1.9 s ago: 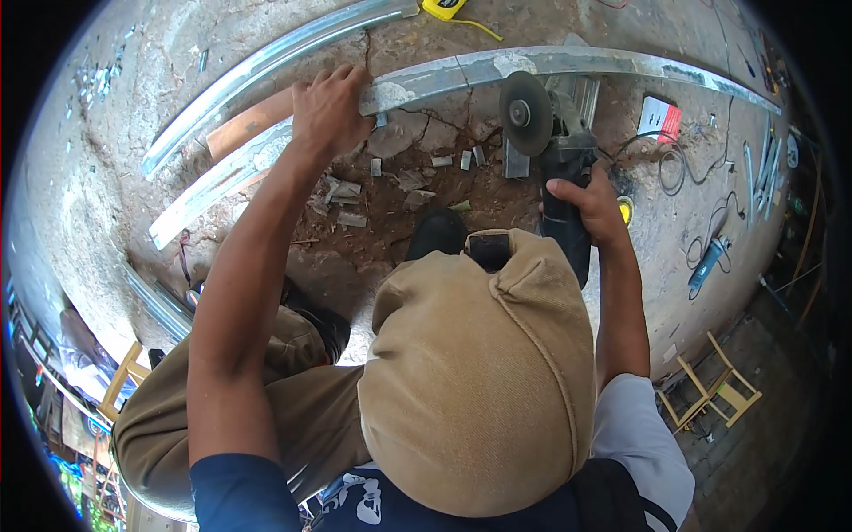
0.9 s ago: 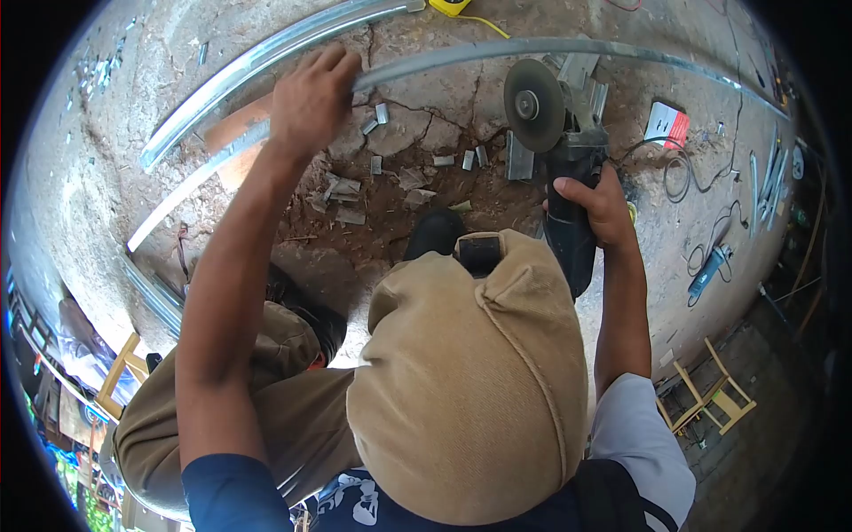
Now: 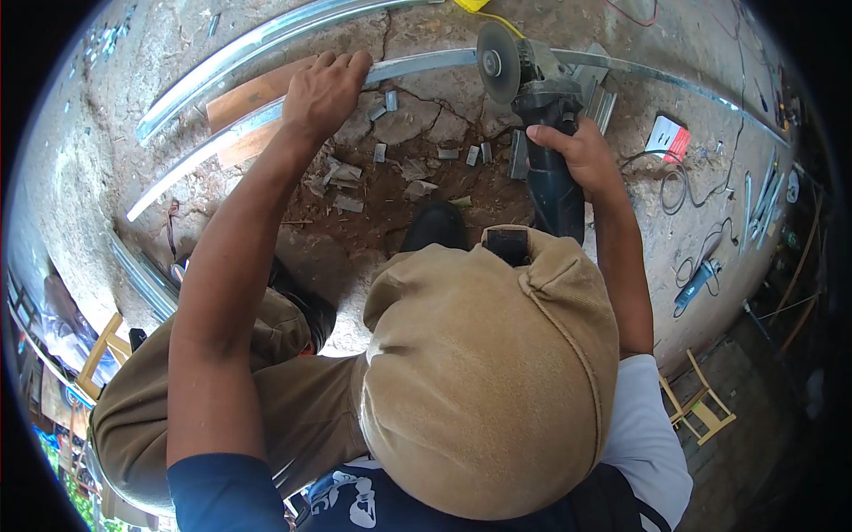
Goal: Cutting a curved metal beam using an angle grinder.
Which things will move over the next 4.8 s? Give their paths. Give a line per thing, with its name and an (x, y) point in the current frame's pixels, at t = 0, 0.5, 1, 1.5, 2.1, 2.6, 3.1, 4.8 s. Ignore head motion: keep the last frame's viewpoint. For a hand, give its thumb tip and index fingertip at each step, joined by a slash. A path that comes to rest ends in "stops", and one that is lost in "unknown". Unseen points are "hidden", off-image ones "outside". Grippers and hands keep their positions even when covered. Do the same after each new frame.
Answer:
black angle grinder: (543, 117) (542, 113) (544, 112) (544, 112) (542, 113) (540, 114) (538, 114) (535, 134)
right hand: (530, 130)/(536, 127) (528, 127)/(534, 122) (528, 128)/(535, 120) (529, 126)/(537, 119) (524, 127)/(529, 122) (524, 130)/(528, 122) (522, 128)/(528, 126) (523, 156)/(528, 141)

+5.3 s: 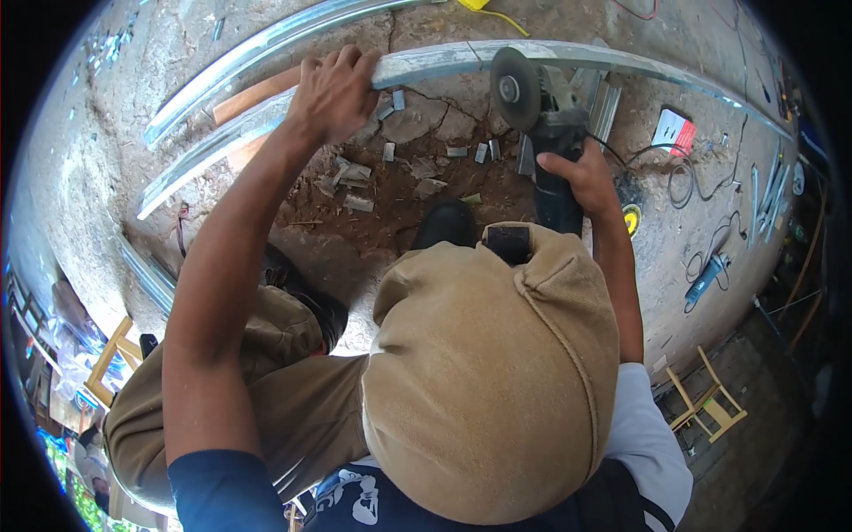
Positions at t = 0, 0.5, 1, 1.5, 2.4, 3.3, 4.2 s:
black angle grinder: (551, 136) (550, 136) (535, 127) (533, 124) (529, 106) (534, 112) (555, 166)
long galvanized metal beam: (443, 60) (445, 65) (436, 66) (436, 67) (432, 68) (430, 73) (442, 120)
left hand: (366, 89)/(373, 59) (369, 97)/(361, 61) (369, 102)/(363, 66) (371, 100)/(364, 66) (373, 97)/(366, 68) (372, 97)/(368, 73) (377, 137)/(379, 125)
right hand: (541, 158)/(544, 142) (535, 152)/(540, 140) (521, 141)/(527, 128) (517, 138)/(523, 124) (514, 120)/(520, 113) (526, 127)/(526, 119) (547, 193)/(549, 180)

